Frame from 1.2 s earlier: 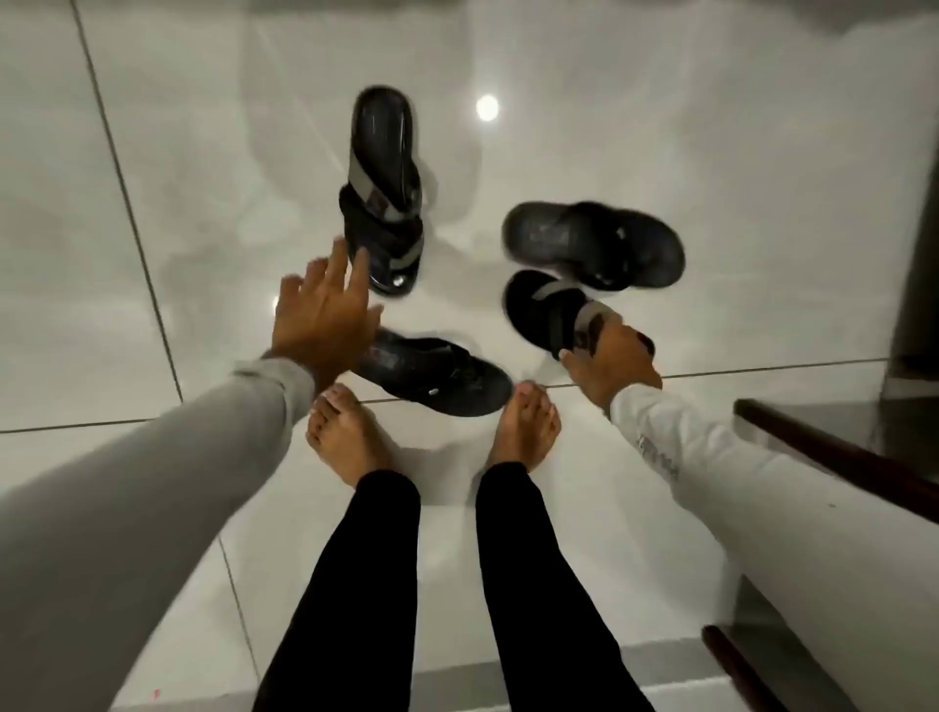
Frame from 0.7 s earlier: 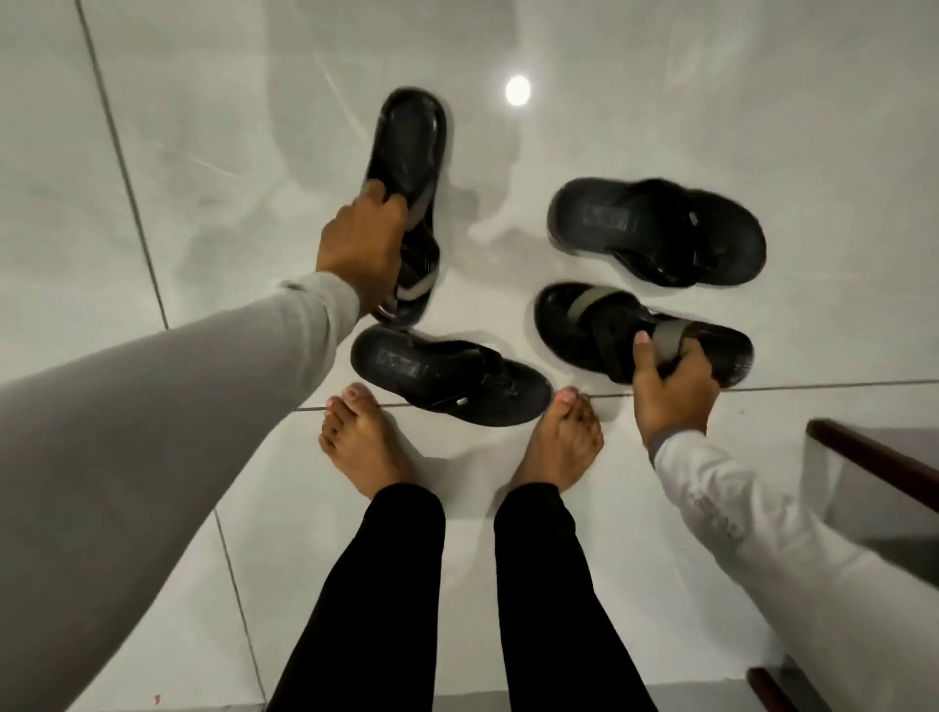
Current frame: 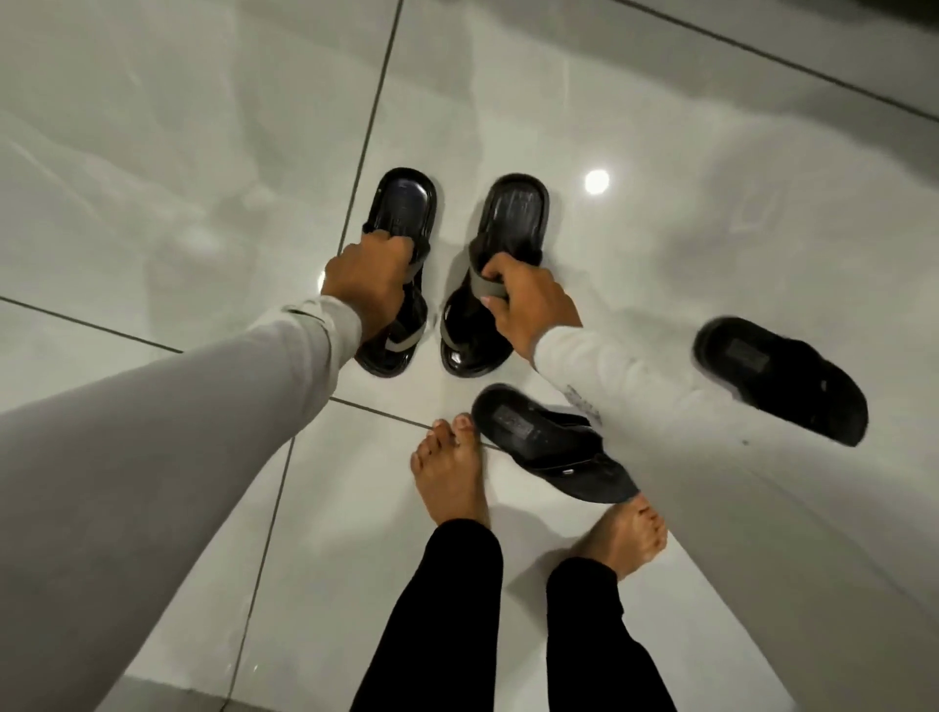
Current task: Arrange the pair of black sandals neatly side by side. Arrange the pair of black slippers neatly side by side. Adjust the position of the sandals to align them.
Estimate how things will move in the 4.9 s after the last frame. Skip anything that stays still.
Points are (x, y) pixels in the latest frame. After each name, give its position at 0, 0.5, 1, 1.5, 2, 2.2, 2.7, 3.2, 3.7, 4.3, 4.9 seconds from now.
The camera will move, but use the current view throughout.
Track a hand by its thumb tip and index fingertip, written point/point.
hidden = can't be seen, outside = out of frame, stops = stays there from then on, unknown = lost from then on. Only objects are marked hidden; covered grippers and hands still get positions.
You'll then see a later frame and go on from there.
black sandal with grey straps: (494, 275) (471, 276) stops
black flip-flop slipper: (555, 443) (555, 443) (558, 441) (630, 329) (654, 338) (658, 341) (655, 342) (670, 339) (816, 298) (898, 260) (896, 268)
black flip-flop slipper: (782, 380) (782, 380) (780, 376) (756, 355) (724, 378) (726, 376) (729, 373) (752, 369) (878, 342) outside outside
left hand: (391, 274)/(397, 258) (474, 333)/(477, 311) (636, 466)/(604, 453) (653, 397)/(644, 376) (688, 393)/(679, 385) (684, 384)/(680, 364) (674, 401)/(660, 337) (719, 404)/(697, 344) (874, 355)/(853, 300) outside/(934, 261) (760, 345)/(770, 262)
right hand: (491, 298)/(486, 274) (625, 406)/(603, 364) (810, 447)/(804, 391) (785, 430)/(786, 376) (722, 450)/(713, 406) (732, 446)/(722, 407) (741, 441)/(727, 401) (776, 426)/(780, 366) (914, 366)/(930, 307) outside (838, 332)/(882, 270)

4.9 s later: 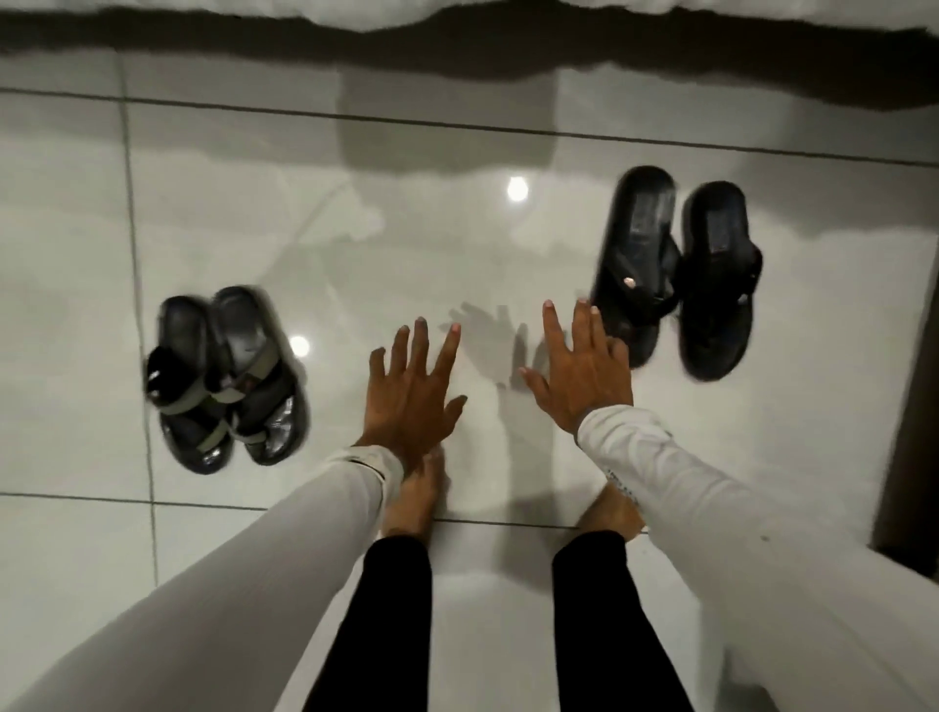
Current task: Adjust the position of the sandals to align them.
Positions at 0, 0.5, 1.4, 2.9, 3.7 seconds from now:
black sandal with grey straps: (188, 385) (188, 385) (222, 331) (275, 234) (275, 234)
black sandal with grey straps: (257, 374) (257, 374) (286, 345) (345, 238) (345, 238)
left hand: (465, 392)/(451, 320) (234, 444)/(185, 385) (255, 366)/(218, 316) (395, 314)/(379, 238) (619, 314)/(609, 248)
right hand: (528, 365)/(555, 302) (297, 430)/(304, 362) (295, 372)/(286, 315) (479, 357)/(498, 289) (681, 314)/(740, 291)

